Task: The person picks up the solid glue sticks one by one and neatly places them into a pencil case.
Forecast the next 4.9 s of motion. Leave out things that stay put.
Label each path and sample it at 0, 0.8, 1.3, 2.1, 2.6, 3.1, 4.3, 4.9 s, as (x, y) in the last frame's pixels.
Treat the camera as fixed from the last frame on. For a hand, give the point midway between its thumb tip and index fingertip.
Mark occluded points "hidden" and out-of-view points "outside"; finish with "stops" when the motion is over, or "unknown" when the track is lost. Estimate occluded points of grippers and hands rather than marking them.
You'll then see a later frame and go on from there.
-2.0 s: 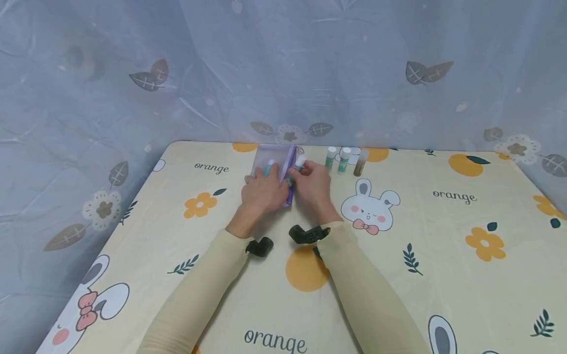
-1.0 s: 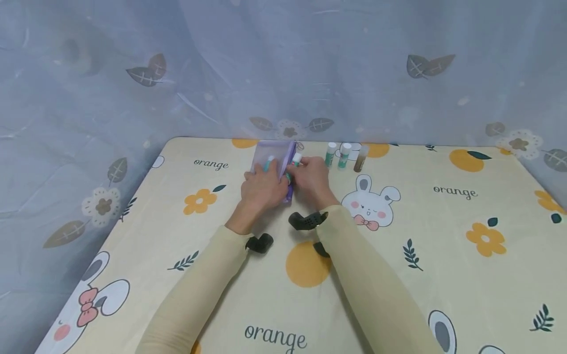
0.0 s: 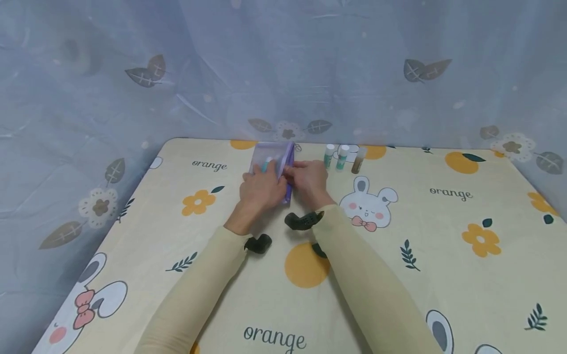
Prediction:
right hand: (287, 167) (287, 166) (291, 163) (297, 153) (297, 150) (300, 146) (325, 134) (344, 129)

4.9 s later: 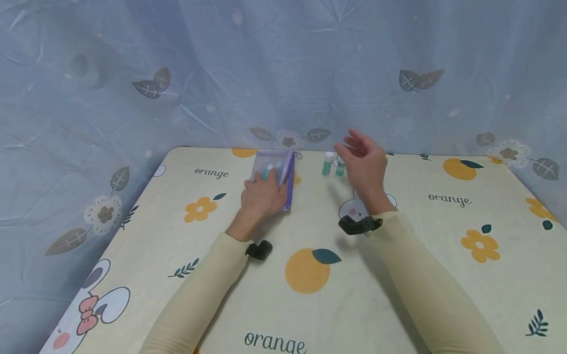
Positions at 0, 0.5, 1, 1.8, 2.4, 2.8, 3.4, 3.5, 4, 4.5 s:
right hand: (342, 136) (362, 135) (369, 139) (365, 151) (358, 157) (357, 159) (356, 163) (356, 163) (357, 163) (359, 159)

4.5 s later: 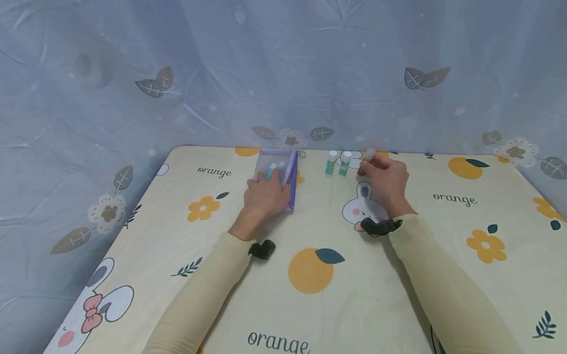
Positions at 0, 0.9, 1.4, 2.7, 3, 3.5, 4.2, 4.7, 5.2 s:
brown glue stick with translucent cap: (366, 162) (367, 150) (365, 145) (351, 138) (348, 136) (338, 136) (317, 144) (309, 148) (306, 155)
right hand: (363, 158) (365, 144) (364, 137) (349, 133) (345, 131) (335, 132) (313, 141) (305, 146) (302, 151)

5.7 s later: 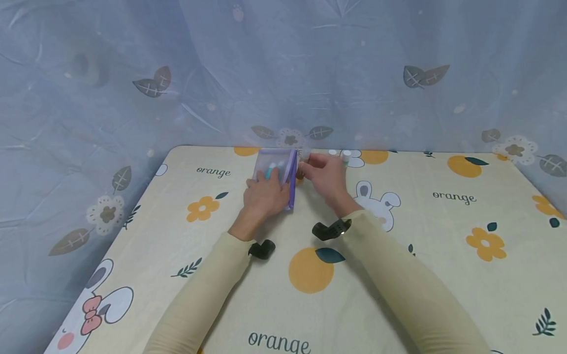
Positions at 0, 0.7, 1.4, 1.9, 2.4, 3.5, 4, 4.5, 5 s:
brown glue stick with translucent cap: (302, 165) (300, 173) (296, 177) (294, 179) (292, 179) hidden hidden hidden hidden
right hand: (300, 159) (298, 168) (293, 171) (292, 173) (292, 172) (305, 167) (304, 157) (307, 154) (310, 149)

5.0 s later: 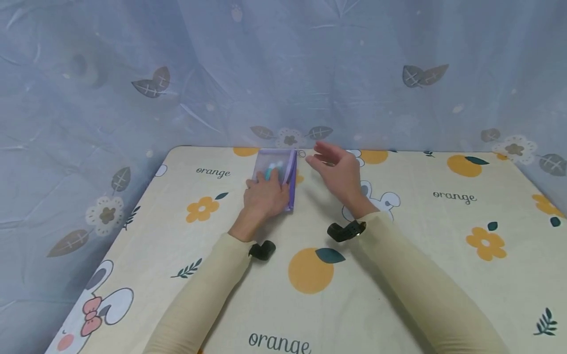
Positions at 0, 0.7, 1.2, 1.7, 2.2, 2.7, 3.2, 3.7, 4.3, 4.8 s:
right hand: (310, 149) (330, 140) (342, 134) (351, 133) (353, 135) unknown

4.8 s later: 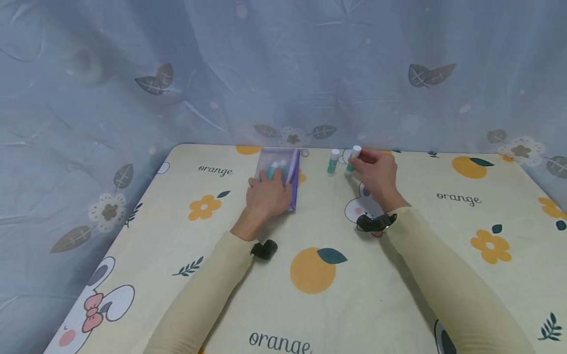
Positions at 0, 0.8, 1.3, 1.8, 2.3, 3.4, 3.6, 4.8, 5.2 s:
green glue stick with white cap: (353, 158) (354, 151) (354, 144) (354, 140) (349, 139) (331, 139) (328, 140) (310, 148) (306, 153)
right hand: (352, 154) (352, 147) (353, 138) (352, 135) (347, 133) (329, 134) (326, 135) (307, 143) (303, 148)

